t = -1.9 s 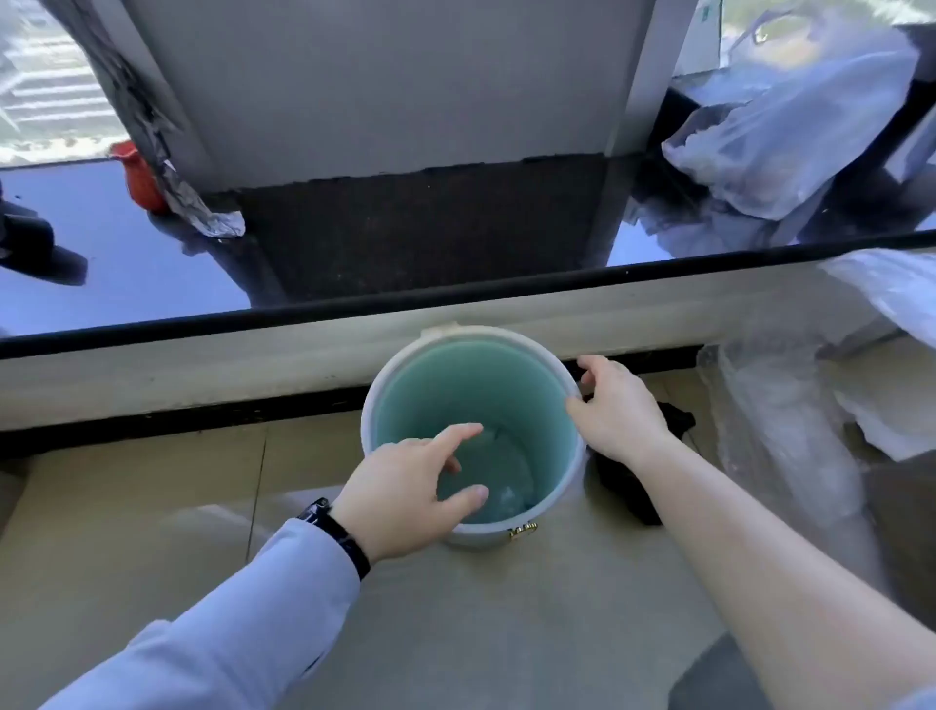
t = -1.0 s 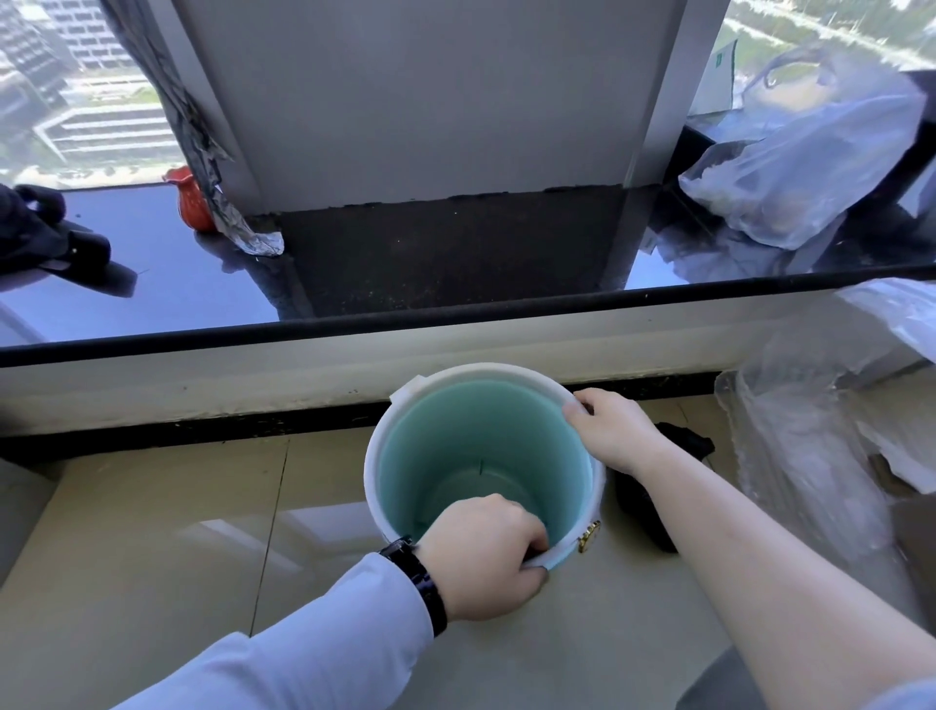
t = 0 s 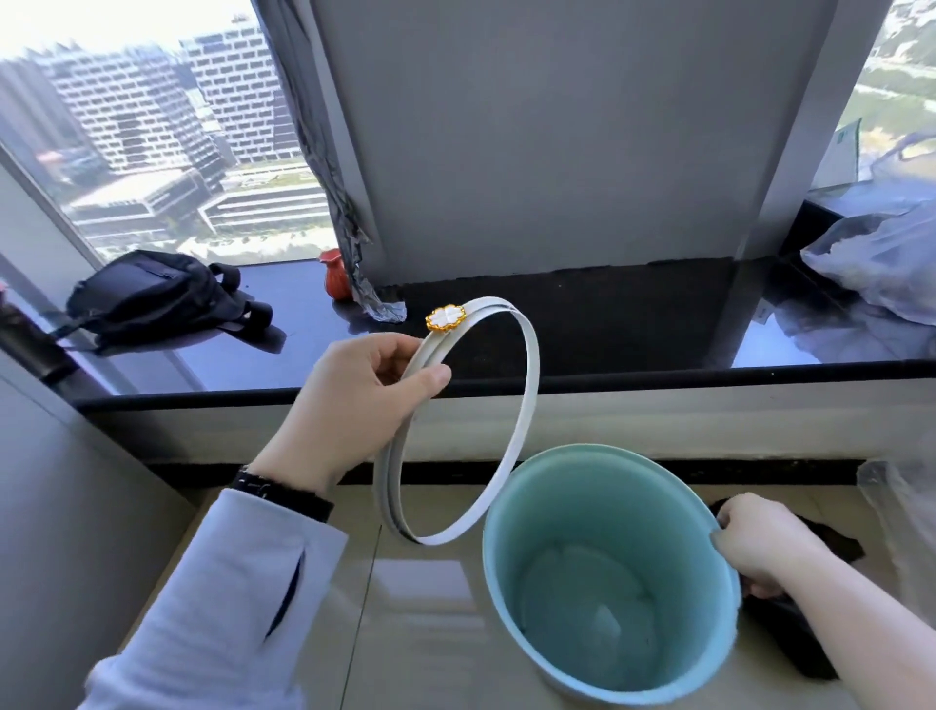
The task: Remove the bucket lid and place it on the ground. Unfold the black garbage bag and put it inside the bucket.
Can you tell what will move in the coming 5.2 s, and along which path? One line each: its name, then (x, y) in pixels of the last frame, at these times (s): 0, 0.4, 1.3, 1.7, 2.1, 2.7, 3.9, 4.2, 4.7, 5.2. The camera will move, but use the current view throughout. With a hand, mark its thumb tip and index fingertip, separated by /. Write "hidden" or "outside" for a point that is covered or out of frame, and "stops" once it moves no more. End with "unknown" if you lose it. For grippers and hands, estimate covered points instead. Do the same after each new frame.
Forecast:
teal plastic bucket: (607, 574) (601, 575) (595, 561) (592, 561) (586, 559) (572, 542) (597, 550) (602, 556) (604, 545) (650, 583)
white ring lid with gold ornament: (458, 422) (390, 443) (362, 519) (350, 513) (344, 523) stops
black garbage bag: (797, 608) (797, 608) (797, 608) (797, 608) (797, 608) (797, 608) (773, 595) (783, 585) (789, 458) (640, 337)
left hand: (446, 363)/(446, 366) (301, 382)/(312, 393) (261, 501)/(272, 524) (278, 485)/(245, 494) (458, 463)/(446, 423) outside/(692, 684) (705, 644)/(716, 665) (710, 668)/(723, 668) (696, 664)/(727, 609) (672, 427)/(629, 359)
right hand: (735, 546)/(728, 559) (727, 555)/(728, 572) (721, 530)/(690, 528) (715, 525)/(689, 524) (724, 517)/(719, 533) (848, 577)/(856, 536) (822, 626)/(819, 622) (837, 606)/(829, 607) (853, 482)/(844, 477) (696, 358)/(687, 355)

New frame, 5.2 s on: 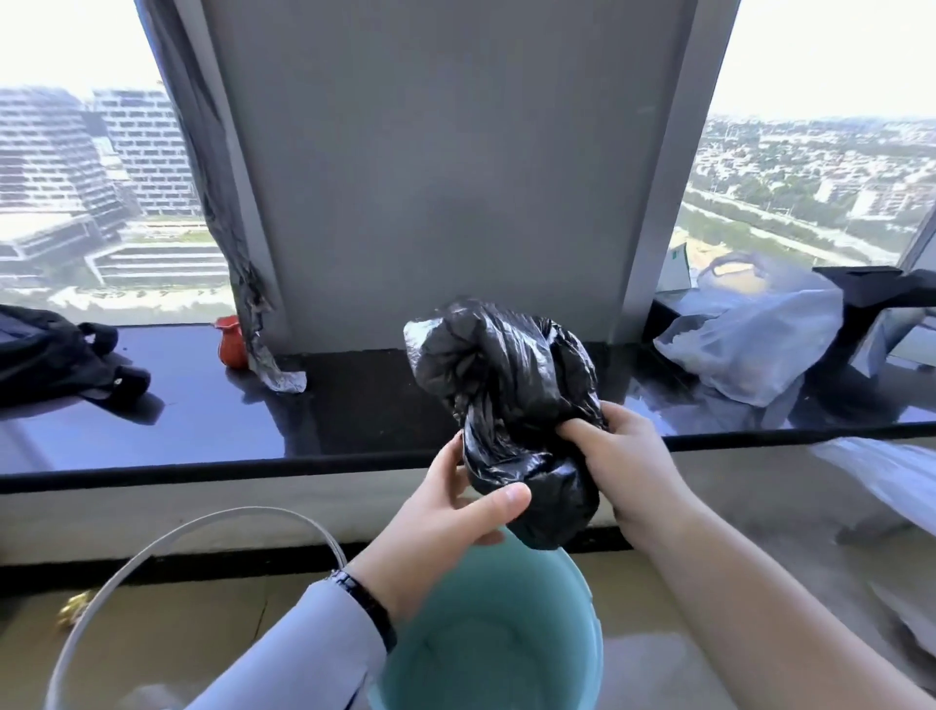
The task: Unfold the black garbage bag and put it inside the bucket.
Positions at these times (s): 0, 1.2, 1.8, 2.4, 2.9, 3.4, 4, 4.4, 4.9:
black garbage bag: (509, 414) (514, 421) (542, 442) (543, 463) (475, 492) (401, 449) (399, 438) (414, 431) (355, 480)
left hand: (527, 498)/(501, 434) (394, 513)/(412, 488) (389, 539)/(409, 484) (565, 515)/(519, 355) (468, 410)/(453, 346) (324, 306)/(349, 304) (212, 386)/(221, 388) (224, 364)/(245, 350) (257, 388)/(279, 369)
right hand: (558, 433)/(552, 430) (650, 350)/(644, 346) (684, 331)/(679, 327) (573, 328)/(575, 336) (469, 402)/(448, 375) (478, 546)/(518, 451) (600, 466)/(580, 475) (637, 471)/(614, 466) (499, 550)/(500, 560)

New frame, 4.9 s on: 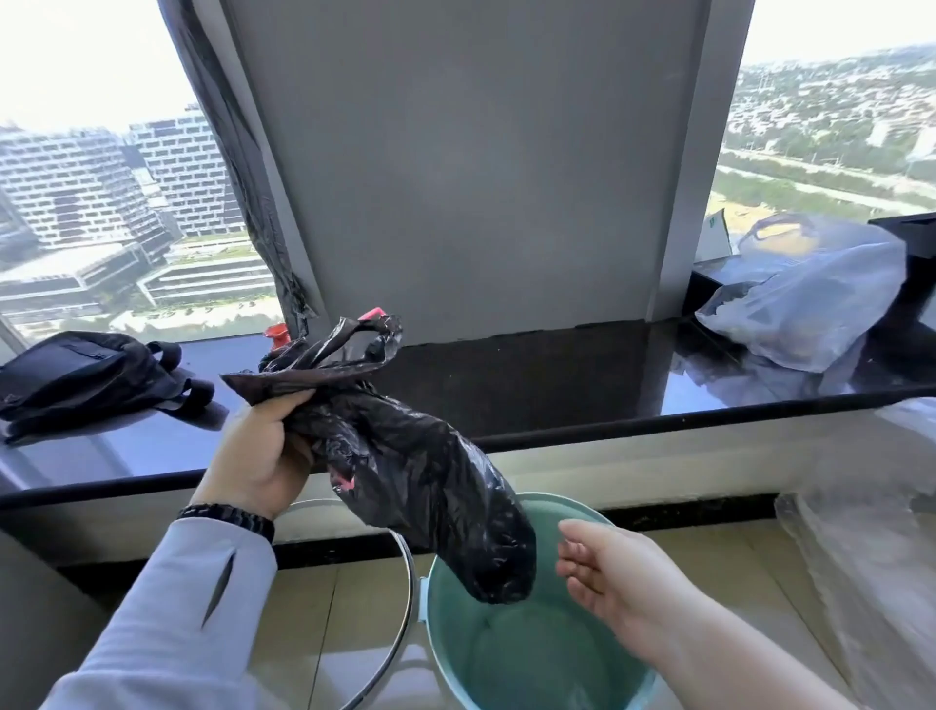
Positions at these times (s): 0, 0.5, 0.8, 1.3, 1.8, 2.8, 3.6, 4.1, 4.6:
black garbage bag: (409, 468) (431, 480) (421, 480) (472, 533) (526, 573) (527, 531) (500, 552) (486, 556) (537, 566)
left hand: (315, 388)/(332, 369) (385, 348)/(387, 338) (348, 344)/(345, 344) (422, 391)/(419, 377) (540, 498)/(521, 461) (395, 449)/(378, 439) (319, 470)/(355, 422) (307, 479)/(333, 440) (404, 558)/(395, 471)
right hand: (554, 528)/(555, 537) (423, 626)/(495, 560) (548, 556)/(571, 577) (541, 599)/(571, 550) (561, 408)/(539, 489) (664, 497)/(675, 480) (690, 536)/(666, 473) (664, 567)/(597, 544) (678, 594)/(668, 488)

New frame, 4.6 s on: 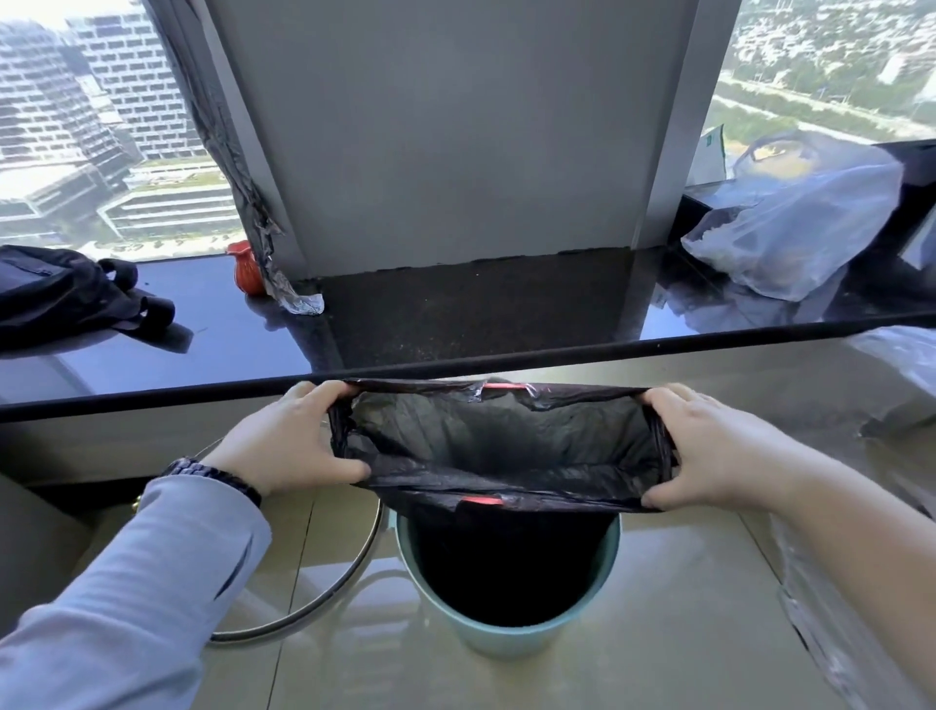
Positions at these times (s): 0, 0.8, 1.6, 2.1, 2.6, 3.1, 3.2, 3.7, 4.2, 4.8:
black garbage bag: (502, 476) (520, 532) (512, 555) (513, 542) (508, 533) (509, 530) (509, 532) (508, 544) (513, 540) (516, 546)
left hand: (370, 468)/(362, 388) (406, 574)/(375, 512) (392, 597)/(373, 507) (385, 608)/(375, 517) (385, 536)/(382, 480) (411, 486)/(395, 491) (404, 482)/(396, 477) (383, 488)/(415, 462) (437, 443)/(431, 436) (431, 438)/(434, 442)
right hand: (635, 500)/(635, 404) (663, 573)/(650, 521) (646, 600)/(633, 523) (626, 540)/(629, 489) (611, 462)/(605, 468) (576, 441)/(571, 429) (576, 439)/(569, 430) (569, 441)/(578, 465) (542, 424)/(544, 430) (535, 434)/(540, 439)

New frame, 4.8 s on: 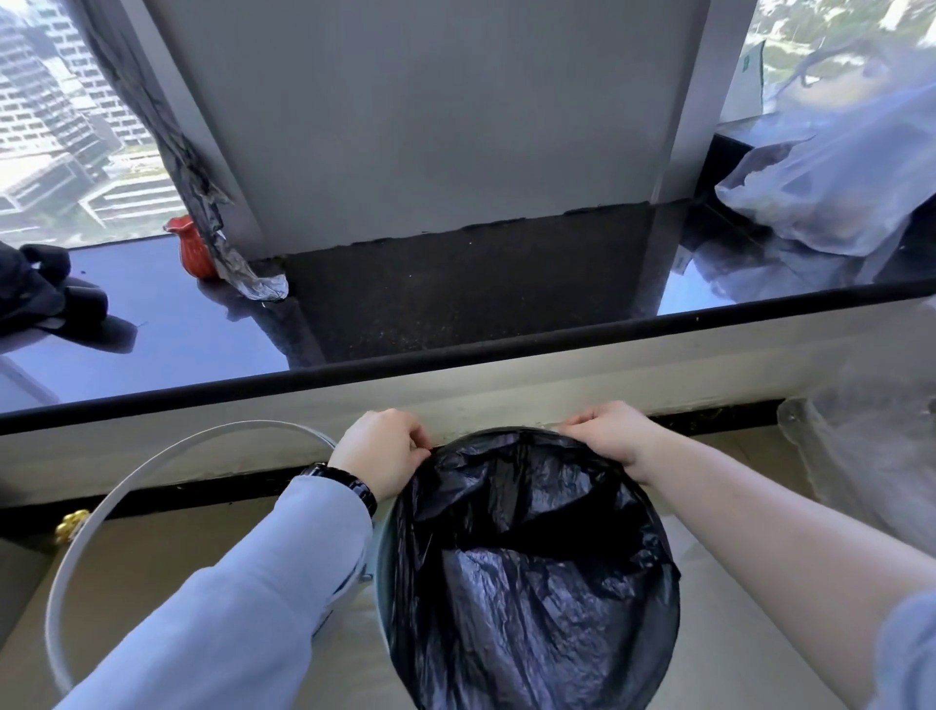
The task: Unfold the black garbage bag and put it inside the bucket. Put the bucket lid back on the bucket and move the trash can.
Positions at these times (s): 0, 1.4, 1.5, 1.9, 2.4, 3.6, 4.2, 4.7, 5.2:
white ring lid with gold ornament: (205, 559) (205, 559) (205, 559) (205, 559) (205, 559) (220, 502) (230, 488) (446, 509) (545, 532)
black garbage bag: (532, 571) (527, 607) (528, 605) (539, 608) (528, 587) (552, 568) stops
left hand: (422, 444)/(426, 448) (356, 540)/(360, 536) (354, 540)/(368, 532) (383, 620)/(373, 570) (285, 491)/(277, 450) (35, 452)/(104, 450) (35, 413)/(114, 387) (493, 399)/(517, 400) (695, 503)/(683, 496)
right hand: (549, 432)/(555, 437) (608, 469)/(610, 465) (614, 469)/(616, 472) (615, 456)/(630, 476) (618, 455)/(630, 479) (616, 409)/(635, 434) (631, 446)/(658, 469) (624, 409)/(661, 454) (635, 355)/(634, 411)

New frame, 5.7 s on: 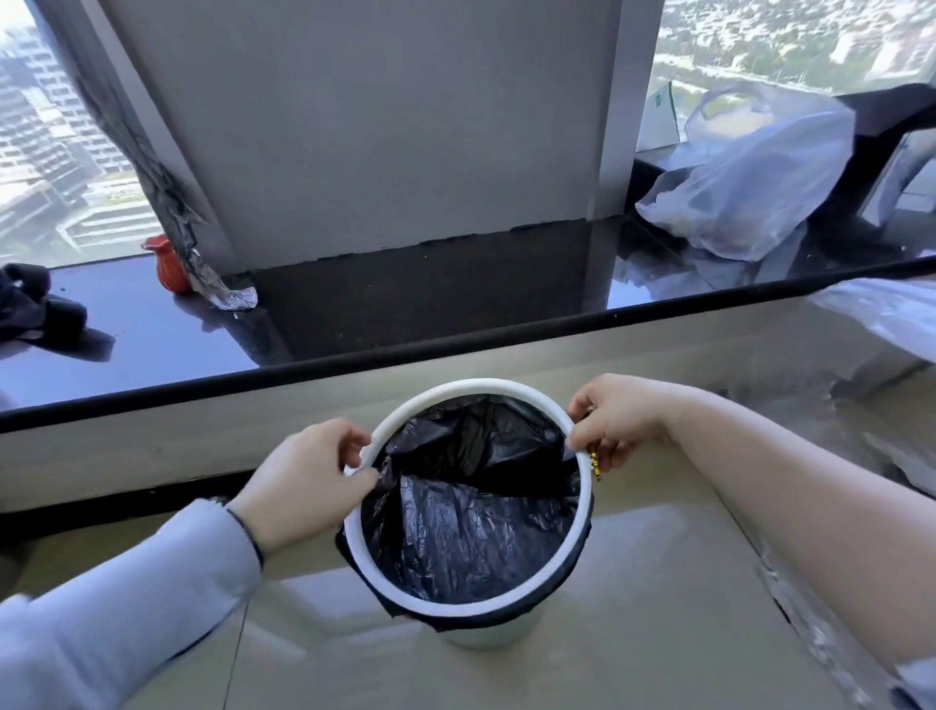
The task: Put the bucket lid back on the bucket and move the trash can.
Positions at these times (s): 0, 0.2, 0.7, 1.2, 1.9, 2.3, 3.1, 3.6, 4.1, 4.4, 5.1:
teal plastic bucket: (475, 534) (475, 534) (475, 534) (461, 518) (446, 525) (421, 539) (252, 581) (152, 607) (44, 665) outside outside
white ring lid with gold ornament: (468, 498) (463, 501) (456, 502) (444, 491) (428, 501) (391, 518) (174, 576) (41, 612) outside outside outside
black garbage bag: (468, 502) (468, 502) (468, 502) (450, 496) (435, 503) (405, 518) (208, 573) (88, 605) outside outside outside
left hand: (372, 470)/(371, 446) (351, 509)/(328, 482) (360, 522)/(358, 526) (357, 505)/(359, 504) (356, 540)/(360, 563) (308, 508)/(311, 526) (147, 642)/(162, 635) (72, 709)/(72, 708) outside outside outside
right hand: (575, 447)/(573, 441) (574, 453)/(570, 444) (567, 444)/(573, 453) (561, 450)/(567, 463) (555, 468)/(557, 478) (527, 468)/(534, 488) (372, 538)/(381, 555) (277, 559)/(284, 577) (163, 599)/(164, 603) (64, 609)/(81, 569) (35, 617)/(46, 575)

